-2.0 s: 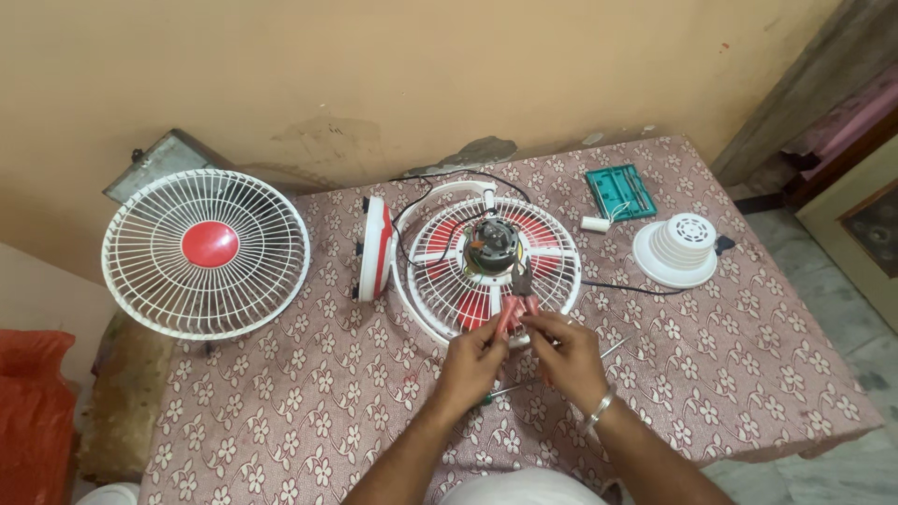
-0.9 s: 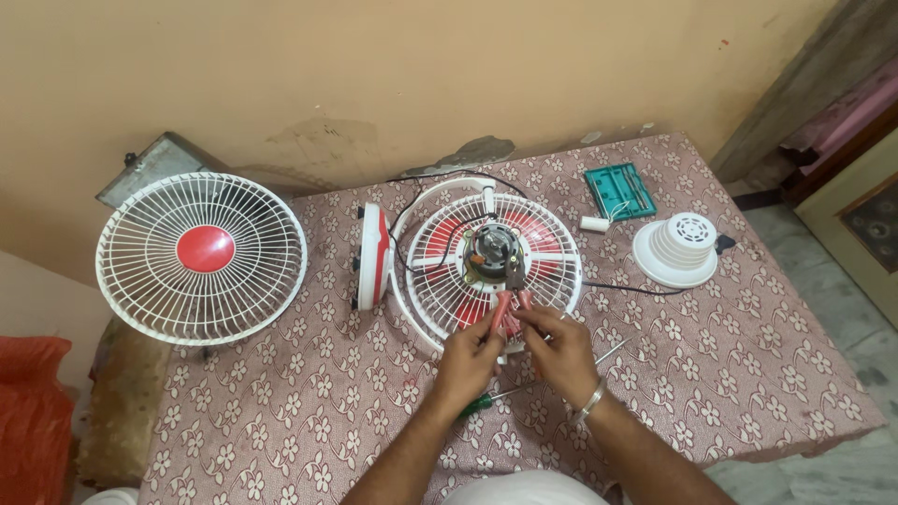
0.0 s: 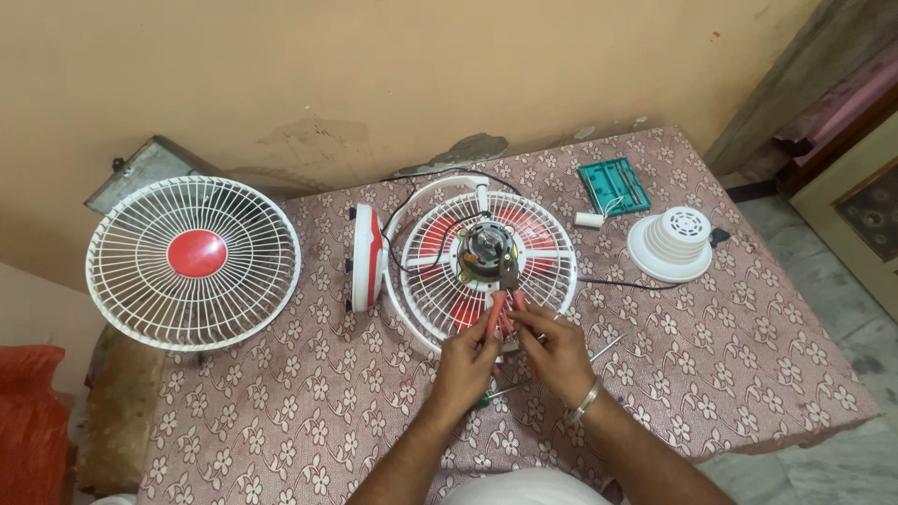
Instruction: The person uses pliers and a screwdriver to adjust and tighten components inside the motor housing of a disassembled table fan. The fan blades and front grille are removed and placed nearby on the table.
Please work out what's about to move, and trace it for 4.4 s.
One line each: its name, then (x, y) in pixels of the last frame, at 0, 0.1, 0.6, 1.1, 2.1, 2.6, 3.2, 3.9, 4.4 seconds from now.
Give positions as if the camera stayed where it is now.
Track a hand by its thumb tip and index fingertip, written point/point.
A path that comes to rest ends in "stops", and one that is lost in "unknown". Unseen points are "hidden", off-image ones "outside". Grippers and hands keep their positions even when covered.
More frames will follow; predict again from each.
red-handled pliers: (508, 302) (508, 303) (509, 305) (504, 294) (550, 269) (558, 248) (578, 314) (568, 334) (568, 336)
left hand: (499, 338)/(495, 307) (499, 338)/(495, 307) (498, 343)/(498, 310) (490, 328)/(493, 297) (566, 311)/(569, 285) (587, 289)/(586, 254) (559, 352)/(571, 333) (517, 280)/(496, 240) (530, 294)/(530, 293)
right hand: (521, 331)/(512, 314) (521, 332)/(511, 313) (519, 333)/(511, 315) (516, 321)/(506, 304) (554, 273)/(553, 251) (563, 250)/(558, 230) (572, 320)/(559, 319) (561, 341)/(553, 330) (562, 346)/(554, 331)

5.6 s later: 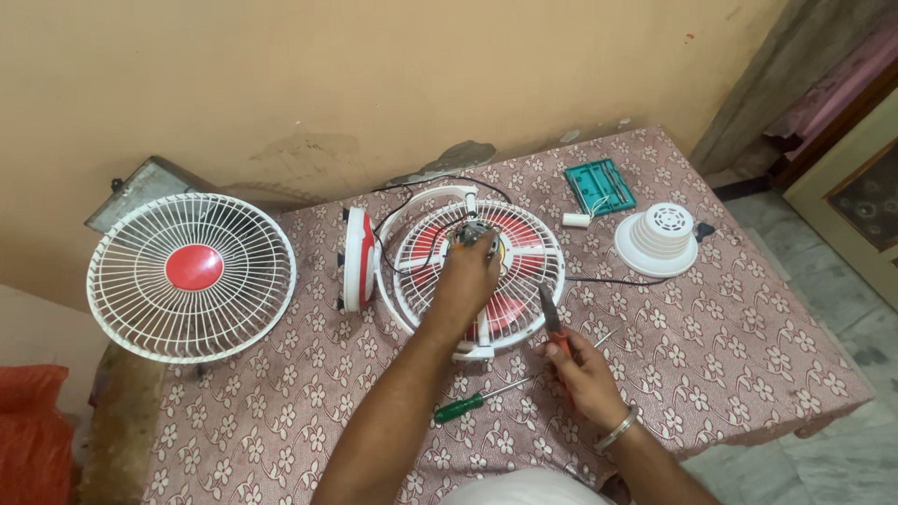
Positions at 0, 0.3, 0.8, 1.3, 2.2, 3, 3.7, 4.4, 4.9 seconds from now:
left hand: (497, 257)/(494, 235) (498, 252)/(496, 251) (506, 246)/(491, 245) (499, 252)/(491, 250) (498, 255)/(490, 252) (506, 244)/(491, 244) (498, 247)/(491, 244) (528, 379)/(525, 368) (518, 375)/(513, 362)
right hand: (550, 349)/(544, 335) (554, 352)/(547, 336) (556, 352)/(550, 339) (552, 354)/(545, 344) (550, 356)/(543, 352) (548, 361)/(540, 354) (545, 363)/(536, 364) (557, 359)/(544, 360) (565, 356)/(548, 355)

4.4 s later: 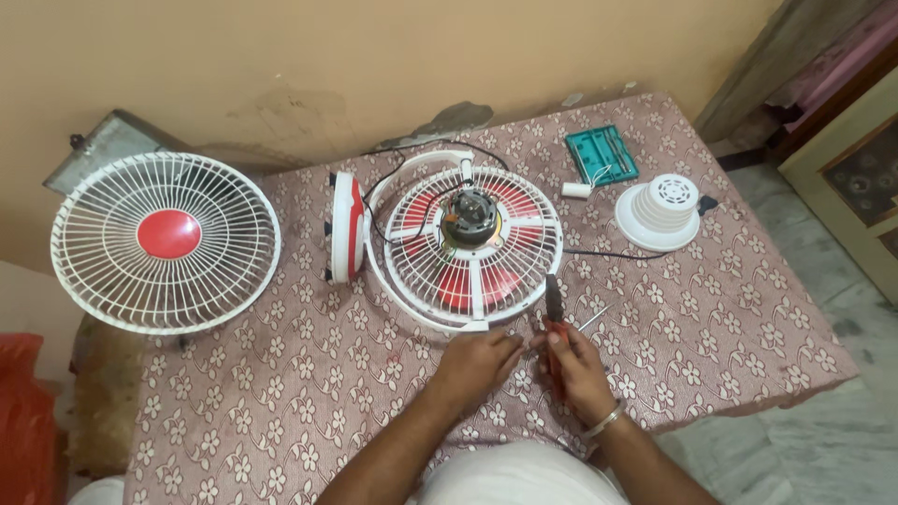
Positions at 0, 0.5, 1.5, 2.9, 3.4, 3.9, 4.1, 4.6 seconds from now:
red-handled pliers: (556, 330) (557, 327) (532, 277) (536, 252) (539, 250) (567, 213) (573, 219) (535, 270)
left hand: (520, 354)/(517, 342) (510, 350)/(505, 336) (435, 302)/(385, 274) stops
right hand: (550, 334)/(536, 335) (557, 331)/(540, 329) (529, 282)/(524, 280) (524, 258)/(539, 263) (528, 256)/(538, 268) (560, 203)/(560, 227) (564, 212)/(568, 234) (527, 280)/(527, 273)

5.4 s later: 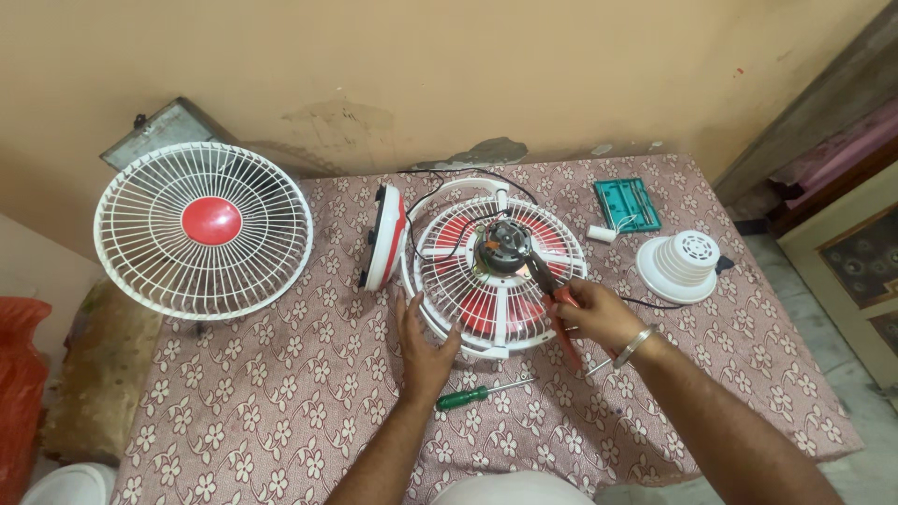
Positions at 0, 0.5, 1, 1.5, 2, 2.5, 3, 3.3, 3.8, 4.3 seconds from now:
red-handled pliers: (557, 297) (566, 289) (568, 288) (567, 286) (566, 304) (570, 328) (566, 382) (569, 385) stops
left hand: (458, 327)/(416, 291) (458, 328)/(415, 292) (460, 328)/(417, 291) (459, 328)/(416, 290) (459, 327)/(417, 290) (458, 328)/(418, 290) (457, 328)/(415, 292) (455, 330)/(420, 298) (492, 268)/(478, 247) (504, 220)/(497, 236)
right hand: (554, 308)/(553, 303) (558, 300)/(566, 302) (564, 295)/(575, 293) (562, 300)/(575, 305) (555, 308)/(565, 319) (568, 328)/(565, 339) (562, 371)/(550, 380) (564, 378)/(551, 380) stops

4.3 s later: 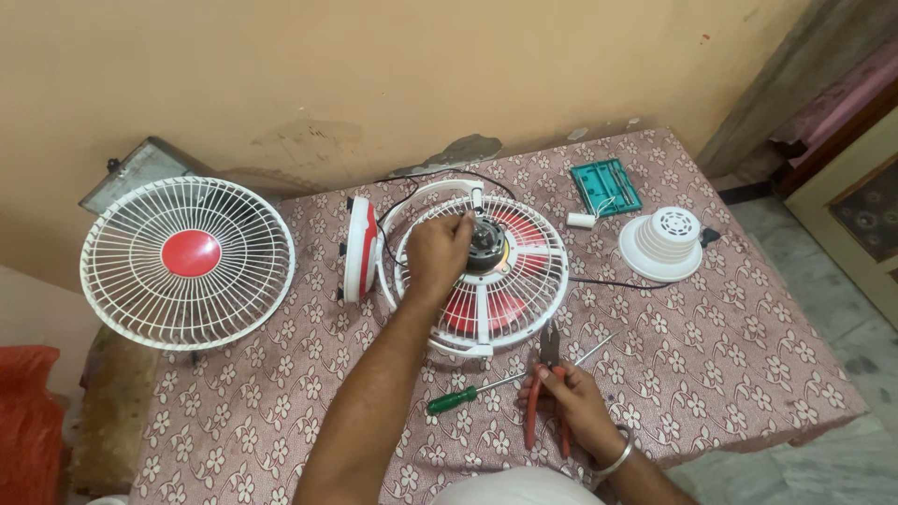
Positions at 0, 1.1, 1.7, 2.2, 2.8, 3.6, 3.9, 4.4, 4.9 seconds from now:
red-handled pliers: (549, 376) (537, 410) (536, 410) (536, 410) (536, 410) (536, 410) (536, 410) (537, 411) (546, 414)
left hand: (470, 215)/(467, 231) (466, 237)/(475, 228) (470, 236)/(474, 229) (471, 238)/(475, 231) (476, 237)/(479, 233) (459, 223)/(459, 210) (449, 249)/(449, 234) (472, 255)/(465, 239) (476, 232)/(481, 217)
right hand: (545, 370)/(533, 372) (531, 425)/(541, 407) (526, 314)/(525, 296) (483, 217)/(487, 213) (497, 213)/(492, 216) (501, 209)/(506, 211) (535, 388)/(542, 374) (561, 440)/(555, 419) (560, 441)/(555, 418)

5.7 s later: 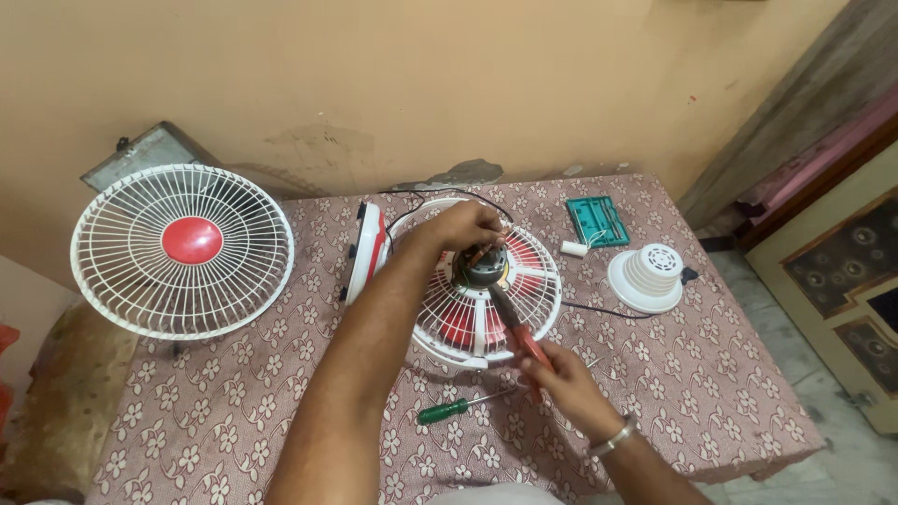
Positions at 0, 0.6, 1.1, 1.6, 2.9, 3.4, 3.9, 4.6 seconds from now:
red-handled pliers: (521, 337) (516, 307) (512, 305) (518, 306) (512, 296) stops
left hand: (499, 243)/(498, 237) (501, 242)/(499, 235) (502, 242)/(500, 235) (501, 243)/(501, 236) (502, 241)/(499, 233) (503, 241)/(500, 235) (503, 242)/(500, 234) (465, 255)/(464, 239)
right hand: (523, 363)/(515, 365) (512, 323)/(521, 326) (513, 325)/(520, 316) (523, 323)/(534, 323) (515, 317)/(528, 307) (514, 315)/(526, 318) (512, 315)/(530, 318) (514, 300)/(518, 320)

